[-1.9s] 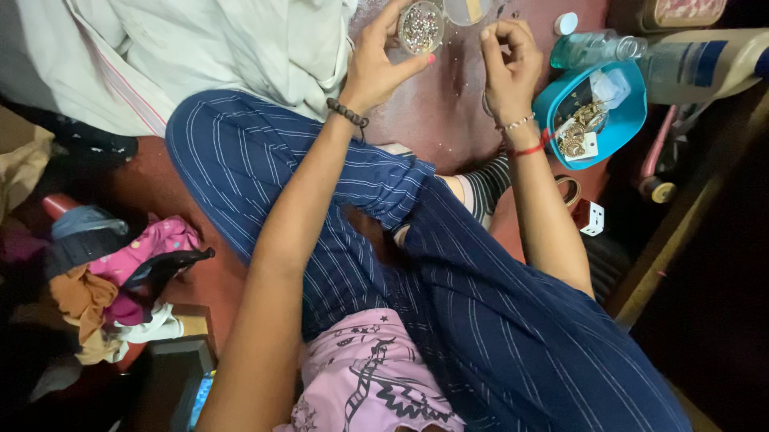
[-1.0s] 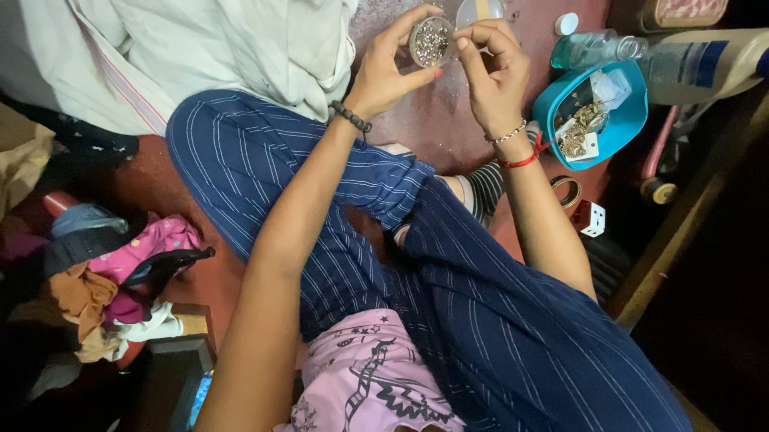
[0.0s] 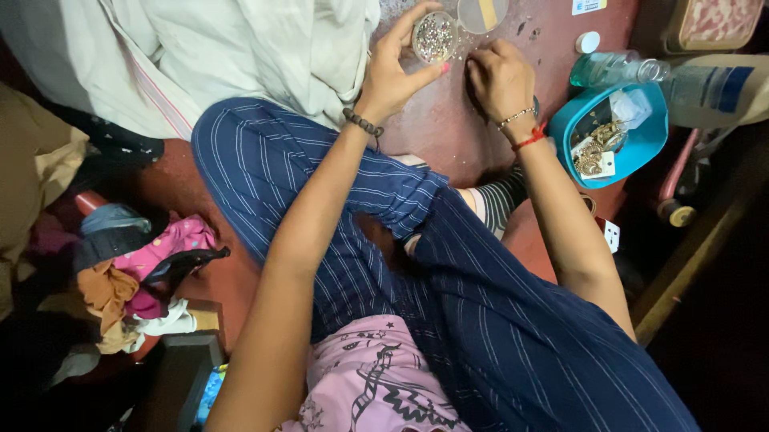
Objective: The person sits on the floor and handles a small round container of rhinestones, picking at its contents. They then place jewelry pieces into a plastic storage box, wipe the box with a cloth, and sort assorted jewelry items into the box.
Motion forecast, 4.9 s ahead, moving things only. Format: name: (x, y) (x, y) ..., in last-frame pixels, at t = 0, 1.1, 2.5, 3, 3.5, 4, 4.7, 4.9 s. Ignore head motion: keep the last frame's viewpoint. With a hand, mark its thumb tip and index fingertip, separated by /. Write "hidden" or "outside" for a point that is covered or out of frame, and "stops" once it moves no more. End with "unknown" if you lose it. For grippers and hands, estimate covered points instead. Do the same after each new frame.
small round clear rhinestone container with hinged lid: (435, 37) (456, 44) (445, 38) (448, 37) (451, 36) (445, 23) (450, 23) (451, 26)
left hand: (444, 67)/(434, 2) (459, 75)/(460, 10) (451, 68)/(438, 7) (455, 69)/(440, 6) (456, 69)/(447, 3) (451, 56)/outside stops
right hand: (472, 64)/(473, 56) (487, 43)/(482, 48) (473, 66)/(472, 53) (481, 71)/(479, 59) (481, 58)/(483, 48) (494, 43)/(496, 42) (483, 42)/(485, 38) (478, 49)/(480, 45)

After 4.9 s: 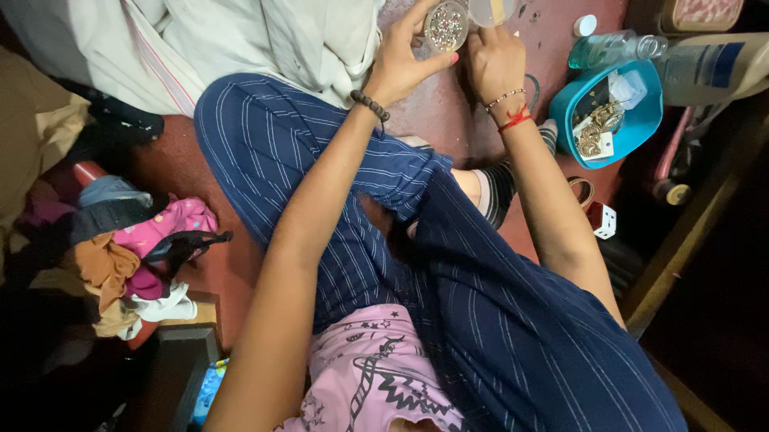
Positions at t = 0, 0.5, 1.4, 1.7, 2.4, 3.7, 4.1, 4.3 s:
small round clear rhinestone container with hinged lid: (446, 26) (447, 23) (435, 24) (431, 19) (421, 26) (435, 21) (438, 25) (439, 17)
left hand: (450, 59)/outside (452, 56)/outside (442, 57)/outside (441, 50)/(431, 1) (432, 54)/outside (445, 53)/outside (446, 58)/outside (448, 49)/outside
right hand: (474, 50)/(476, 46) (501, 36)/(503, 41) (501, 62)/(503, 64) (491, 68)/(496, 71) (478, 40)/(474, 36) (503, 28)/(501, 31) (491, 26)/(483, 30) (484, 19)/(476, 21)

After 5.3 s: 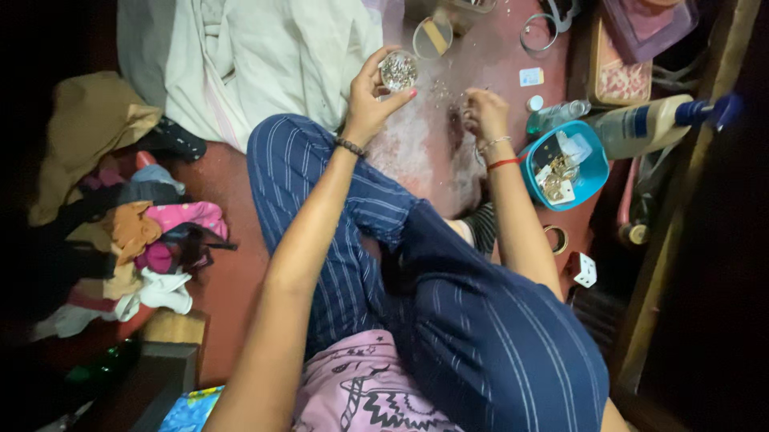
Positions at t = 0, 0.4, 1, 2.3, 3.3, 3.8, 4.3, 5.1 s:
small round clear rhinestone container with hinged lid: (398, 71) (383, 81) (393, 89) (406, 101) (416, 111) (389, 96) (391, 101) (398, 104)
left hand: (412, 94)/(396, 48) (401, 103)/(381, 59) (409, 110)/(390, 66) (421, 123)/(405, 78) (427, 135)/(418, 90) (405, 116)/(384, 73) (406, 122)/(385, 79) (412, 126)/(394, 81)
right hand: (472, 93)/(470, 94) (444, 88)/(444, 85) (463, 83)/(465, 83) (452, 103)/(452, 100) (429, 115)/(433, 111) (463, 113)/(464, 107) (445, 135)/(437, 117) (450, 138)/(444, 118)

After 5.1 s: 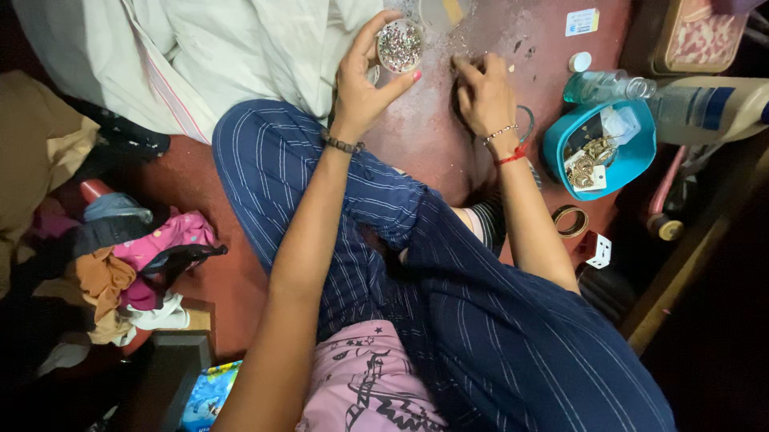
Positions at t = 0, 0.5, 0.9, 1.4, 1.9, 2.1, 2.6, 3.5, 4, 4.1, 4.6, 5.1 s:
small round clear rhinestone container with hinged lid: (399, 46) (416, 60) (412, 61) (414, 59) (432, 61) (430, 61) (419, 56) (431, 60) (432, 53) (430, 53) (428, 41) (437, 37)
left hand: (415, 75)/(394, 12) (423, 92)/(416, 29) (423, 93)/(413, 29) (423, 89)/(414, 26) (436, 93)/(433, 32) (438, 93)/(432, 31) (429, 86)/(420, 25) (437, 92)/(436, 30) (437, 87)/(438, 24) (438, 86)/(437, 23) (436, 75)/(431, 12) (447, 69)/(439, 6)
right hand: (463, 87)/(456, 61) (465, 91)/(459, 67) (462, 79)/(462, 66) (455, 66)/(456, 54) (468, 73)/(471, 71) (470, 65)/(476, 63) (476, 88)/(480, 80) (461, 69)/(462, 65) (507, 55)/(505, 56) (466, 73)/(471, 54) (493, 68)/(484, 78) (492, 92)/(507, 75)

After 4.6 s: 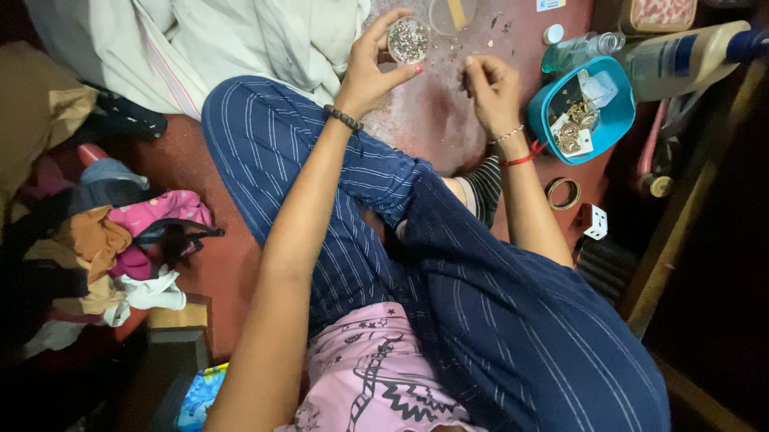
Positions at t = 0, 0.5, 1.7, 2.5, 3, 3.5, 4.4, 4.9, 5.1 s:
small round clear rhinestone container with hinged lid: (408, 40) (417, 35) (397, 56) (408, 63) (410, 64) (411, 63) (408, 59) (431, 84) (442, 86)
left hand: (419, 70)/(409, 13) (428, 64)/(417, 8) (408, 87)/(393, 33) (418, 96)/(407, 39) (420, 97)/(410, 41) (420, 94)/(410, 39) (422, 90)/(411, 30) (436, 113)/(436, 63) (449, 113)/(447, 63)
right hand: (471, 62)/(463, 72) (472, 88)/(484, 71) (477, 82)/(479, 73) (453, 83)/(453, 80) (464, 74)/(468, 68) (453, 76)/(453, 60) (429, 66)/(435, 58) (491, 60)/(497, 62) (504, 75)/(504, 66)

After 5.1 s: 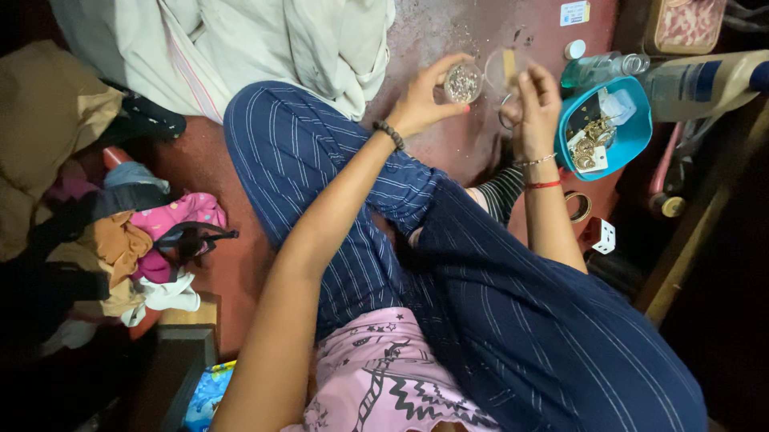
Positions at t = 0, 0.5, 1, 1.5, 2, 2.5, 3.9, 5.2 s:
small round clear rhinestone container with hinged lid: (463, 83) (464, 110) (448, 110) (510, 43) outside (520, 2) (430, 70) (488, 13)
left hand: (466, 111)/(469, 59) (454, 134)/(472, 92) (445, 101)/(448, 90) (429, 87)/(424, 63) (431, 106)/(429, 82) (435, 95)/(435, 76) (419, 77)/(416, 63) (450, 36)/(446, 35)
right hand: (525, 76)/(526, 66) (461, 128)/(464, 110) (460, 112)/(452, 105) (518, 51)/(520, 42) (507, 15)/outside (436, 59)/(430, 23) (499, 55)/(496, 52) (503, 4)/outside

